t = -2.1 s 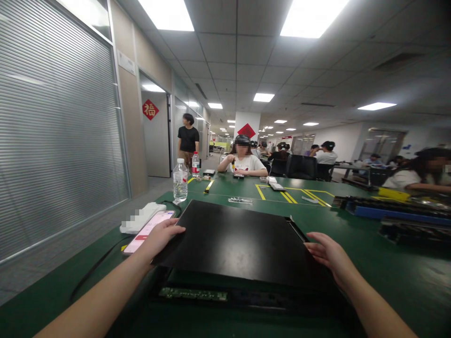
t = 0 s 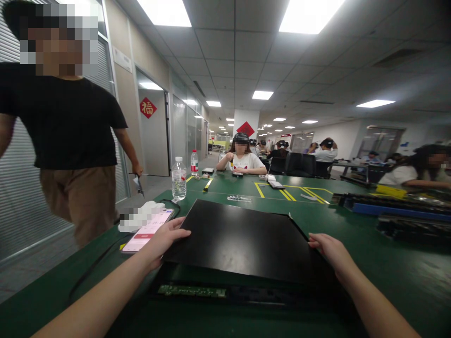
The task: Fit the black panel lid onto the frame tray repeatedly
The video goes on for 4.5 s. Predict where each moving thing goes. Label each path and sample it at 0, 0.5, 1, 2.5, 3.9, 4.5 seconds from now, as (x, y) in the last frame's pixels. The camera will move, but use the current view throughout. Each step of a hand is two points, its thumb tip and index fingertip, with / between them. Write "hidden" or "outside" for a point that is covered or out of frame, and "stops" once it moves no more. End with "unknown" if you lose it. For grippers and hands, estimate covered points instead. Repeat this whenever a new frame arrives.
left hand: (193, 232)/(196, 218) (196, 230)/(196, 216) (198, 235)/(197, 219) (191, 231)/(195, 222) (189, 240)/(191, 225) (193, 277)/(208, 249)
right hand: (310, 233)/(308, 239) (307, 237)/(308, 243) (304, 240)/(307, 247) (308, 242)/(307, 245) (310, 244)/(308, 248) (310, 246)/(307, 247)

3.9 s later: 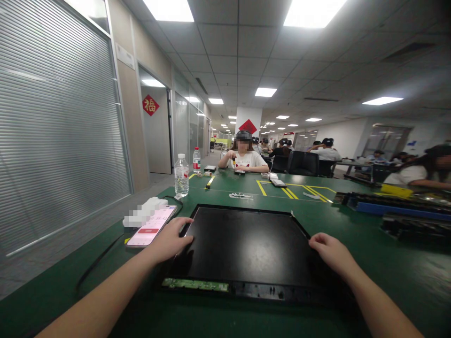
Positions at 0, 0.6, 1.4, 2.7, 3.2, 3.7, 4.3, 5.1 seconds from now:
left hand: (192, 236)/(194, 221) (196, 272)/(211, 245) (190, 272)/(206, 255) (186, 274)/(203, 265) (189, 274)/(204, 280) (193, 273)/(203, 285) (194, 254)/(202, 248) (187, 236)/(189, 234)

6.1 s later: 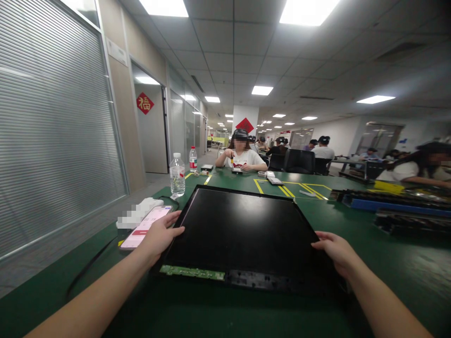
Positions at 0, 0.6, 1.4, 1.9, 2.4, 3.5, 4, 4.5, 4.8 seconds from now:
thin black panel lid: (245, 230) (245, 230) (245, 237) (241, 237) (240, 236) (253, 222) (304, 222) (349, 222) (346, 224)
black frame tray with green circuit board: (241, 279) (241, 279) (242, 276) (236, 280) (236, 287) stops
left hand: (186, 227)/(184, 212) (185, 228)/(184, 213) (190, 231)/(188, 216) (190, 227)/(190, 216) (190, 223)/(194, 212) (179, 208)/(189, 202) (188, 236)/(196, 227) (189, 243)/(199, 236) (190, 243)/(199, 236)
right hand: (314, 243)/(311, 234) (313, 244)/(309, 234) (312, 238)/(312, 234) (313, 240)/(310, 238) (313, 241)/(308, 238) (328, 228)/(326, 227) unknown

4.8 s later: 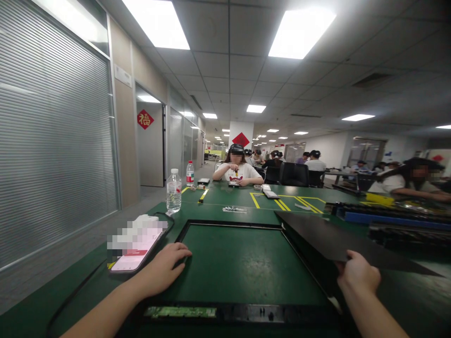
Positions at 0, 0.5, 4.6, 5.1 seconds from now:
left hand: (185, 263)/(194, 256) (185, 263)/(194, 256) (184, 253)/(191, 243) (173, 225)/(184, 229)

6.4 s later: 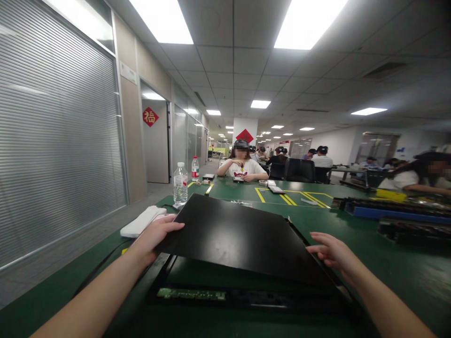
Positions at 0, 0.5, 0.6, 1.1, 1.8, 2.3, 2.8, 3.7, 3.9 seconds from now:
thin black panel lid: (238, 237) (239, 240) (239, 240) (240, 242) (244, 245) stops
left hand: (187, 226)/(190, 218) (191, 231)/(194, 224) (192, 232)/(195, 225) (193, 233)/(196, 227) (196, 236)/(198, 232) (196, 237)/(198, 227) (197, 239)/(196, 232) (196, 235)/(197, 229) (195, 235)/(197, 227)
right hand: (311, 236)/(309, 234) (315, 237)/(312, 239) (316, 238)/(314, 239) (316, 238)/(314, 240) (316, 242)/(314, 244) (316, 244)/(314, 245) stops

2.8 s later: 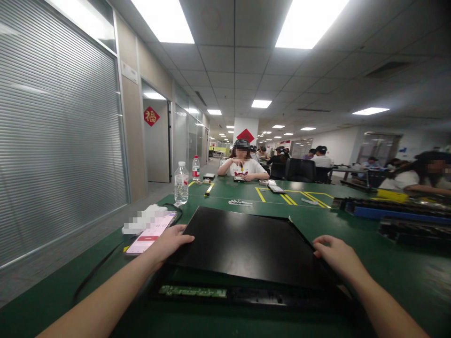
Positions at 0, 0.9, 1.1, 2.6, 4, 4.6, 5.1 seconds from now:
left hand: (198, 237)/(197, 230) (197, 234)/(198, 228) (196, 233)/(198, 225) (188, 241)/(191, 240) (194, 249)/(197, 233) (185, 283)/(204, 249) (182, 282)/(204, 257)

